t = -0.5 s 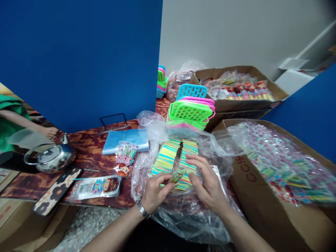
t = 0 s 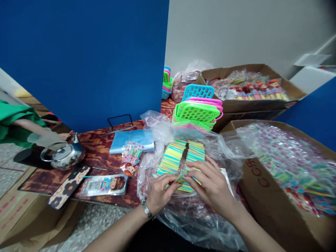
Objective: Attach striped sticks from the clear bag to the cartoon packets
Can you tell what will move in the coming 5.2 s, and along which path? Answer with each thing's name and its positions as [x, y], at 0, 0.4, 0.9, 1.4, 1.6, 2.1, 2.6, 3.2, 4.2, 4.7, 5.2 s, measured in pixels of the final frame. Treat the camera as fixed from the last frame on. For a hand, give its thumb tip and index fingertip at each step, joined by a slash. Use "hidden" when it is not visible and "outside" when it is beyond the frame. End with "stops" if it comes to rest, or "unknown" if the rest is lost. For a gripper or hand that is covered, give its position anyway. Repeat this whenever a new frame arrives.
clear cartoon packet: [180, 178] [132, 153] [129, 159] stops
clear cartoon packet: hidden hidden [213, 192] [214, 193] [214, 190] [201, 194] [182, 192] [181, 190] [183, 183] [184, 179] [184, 177]
bunch of striped sticks: [181, 178] [134, 151] [131, 154] stops
bunch of striped sticks: hidden hidden hidden hidden hidden hidden hidden [194, 163] [205, 159] [205, 166] [202, 166]
left hand: [178, 185]/[180, 182] [136, 156]/[136, 160] [131, 153]/[126, 148] [158, 164]/[158, 157] [186, 184]/[188, 180] [201, 197]/[198, 203] [188, 197]/[179, 199] [184, 196]/[176, 198] [184, 190]/[177, 192] [185, 186]/[180, 189] [185, 184]/[180, 187]
right hand: [188, 178]/[187, 177] [203, 174]/[198, 166] [215, 171]/[215, 162] [214, 171]/[214, 170] [218, 169]/[216, 170] [206, 184]/[209, 188] [195, 170]/[192, 164] [197, 165]/[194, 166] [202, 159]/[199, 161] [204, 164]/[193, 162] [202, 165]/[189, 164]

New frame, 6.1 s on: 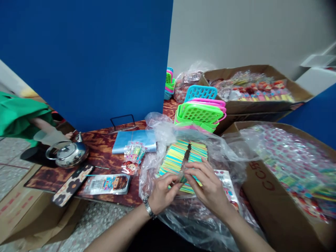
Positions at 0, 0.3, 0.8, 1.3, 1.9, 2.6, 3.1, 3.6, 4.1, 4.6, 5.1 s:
clear cartoon packet: [178, 179] [149, 170] [131, 160] [130, 161] [131, 158] [127, 161] stops
clear cartoon packet: hidden hidden [226, 196] [226, 196] [226, 196] [225, 195] [211, 205] [191, 209] [186, 211] [185, 214] [185, 213]
bunch of striped sticks: [182, 178] [151, 162] [134, 155] [133, 156] [134, 153] [130, 156] stops
left hand: [180, 184]/[183, 184] [149, 167]/[151, 168] [130, 155]/[126, 152] [129, 156]/[126, 159] [127, 154]/[124, 158] unknown
right hand: [187, 177]/[183, 174] [194, 177]/[191, 163] [221, 170]/[218, 163] [219, 172]/[218, 165] [218, 171]/[219, 168] [229, 170]/[222, 169] [223, 184]/[220, 184] [202, 186]/[199, 189] [196, 186]/[193, 187] [198, 171]/[195, 170] [200, 169]/[196, 169]

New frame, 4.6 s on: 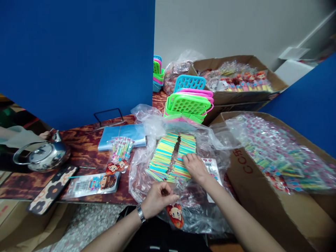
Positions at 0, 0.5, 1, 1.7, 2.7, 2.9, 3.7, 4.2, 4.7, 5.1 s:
clear cartoon packet: [175, 205] [175, 204] [173, 194] [174, 183] [167, 176] [143, 173] [120, 162] [108, 156] stops
clear cartoon packet: [213, 176] [213, 176] [213, 176] [213, 176] [213, 176] [213, 176] [213, 176] [218, 183] [208, 195] [180, 200]
bunch of striped sticks: hidden [186, 158] [194, 159] [190, 166] [170, 174] [145, 167] [121, 157] [108, 152] stops
left hand: [178, 196]/[170, 196] [177, 194]/[170, 195] [174, 185]/[168, 188] [174, 179]/[171, 181] [168, 179]/[170, 178] [143, 169]/[142, 171] unknown
right hand: [187, 162]/[184, 161] [190, 160]/[185, 160] [191, 156]/[189, 159] [187, 165]/[180, 163] [176, 175]/[172, 172] [182, 171]/[177, 160] [210, 161]/[208, 156] [212, 159]/[208, 159] [206, 172]/[202, 172] [190, 175]/[184, 172]

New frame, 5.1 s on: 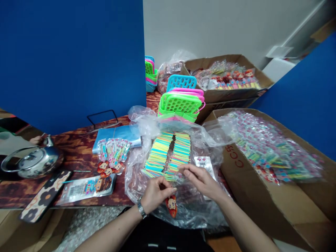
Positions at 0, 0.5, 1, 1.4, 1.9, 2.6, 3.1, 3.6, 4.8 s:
clear cartoon packet: [172, 196] [167, 204] [166, 200] [169, 188] [168, 181] [111, 160] [107, 158] [101, 159] [101, 159]
clear cartoon packet: [205, 172] [205, 172] [205, 172] [205, 172] [205, 172] [205, 172] [205, 172] [212, 179] [167, 198]
bunch of striped sticks: hidden hidden [182, 160] [193, 154] [176, 162] [114, 154] [108, 153] [101, 154] [101, 154]
left hand: [176, 189]/[170, 190] [173, 194]/[167, 197] [170, 190]/[165, 193] [170, 181]/[167, 184] [169, 177]/[168, 178] [117, 158]/[117, 162] [109, 152]/[100, 147] [132, 154]/[128, 145] [174, 190]/[168, 193]
right hand: [184, 172]/[179, 170] [182, 166]/[179, 166] [181, 161]/[181, 164] [191, 154]/[186, 154] [177, 163]/[171, 157] [198, 162]/[194, 155] [201, 159]/[201, 153] [209, 157]/[204, 156] [183, 160]/[180, 160]

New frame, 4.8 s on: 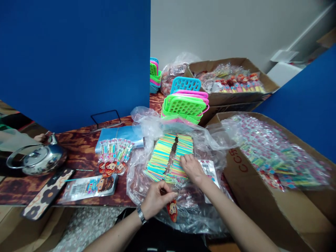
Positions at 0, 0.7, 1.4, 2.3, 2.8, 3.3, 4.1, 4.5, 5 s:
clear cartoon packet: [172, 201] [173, 196] [181, 204] [166, 193] [167, 192] [172, 180] [168, 177] [126, 168] [111, 158]
bunch of striped sticks: hidden [188, 155] [185, 166] [179, 160] [186, 160] [193, 160] [171, 175] [128, 161] [111, 152]
left hand: [176, 193]/[170, 195] [176, 188]/[170, 191] [179, 190]/[173, 191] [165, 184]/[160, 188] [169, 186]/[164, 189] [172, 181]/[169, 184] [168, 179]/[171, 175] [130, 163]/[129, 166] [115, 151]/[109, 147]
right hand: [185, 163]/[182, 163] [185, 155]/[185, 159] [184, 158]/[180, 161] [186, 162]/[182, 161] [185, 159]/[182, 159] [192, 157]/[184, 158] [177, 176]/[174, 171] [188, 171]/[184, 160] [205, 161]/[204, 155]

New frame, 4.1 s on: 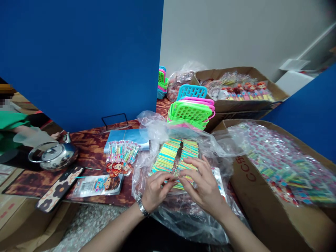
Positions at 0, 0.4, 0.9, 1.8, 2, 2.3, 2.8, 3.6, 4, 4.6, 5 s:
clear cartoon packet: [174, 178] [134, 168] [117, 159] [112, 159] stops
clear cartoon packet: [218, 183] [218, 183] [218, 183] [203, 193] [193, 202] [180, 207] [177, 209] [182, 189] [180, 189] [181, 190] [185, 195]
bunch of striped sticks: [177, 177] [135, 161] [119, 153] [112, 154] stops
bunch of striped sticks: hidden hidden hidden hidden hidden hidden [185, 168] [184, 176] [186, 166] [186, 167] [188, 169]
left hand: [173, 182]/[176, 178] [137, 164]/[136, 167] [122, 152]/[116, 148] [197, 195]/[198, 195] [192, 196]/[189, 201] [183, 202]/[175, 203] [181, 204]/[174, 205] [182, 188]/[178, 188] [178, 186]/[174, 189] [185, 194]/[185, 194] [183, 191]/[178, 194]
right hand: [183, 179]/[179, 174] [193, 175]/[190, 164] [210, 167]/[209, 161] [205, 180]/[202, 180] [197, 184]/[196, 186] [189, 172]/[185, 166] [188, 170]/[184, 169] [183, 175]/[180, 177] [189, 167]/[185, 167] [183, 173]/[181, 172] [187, 170]/[185, 172]

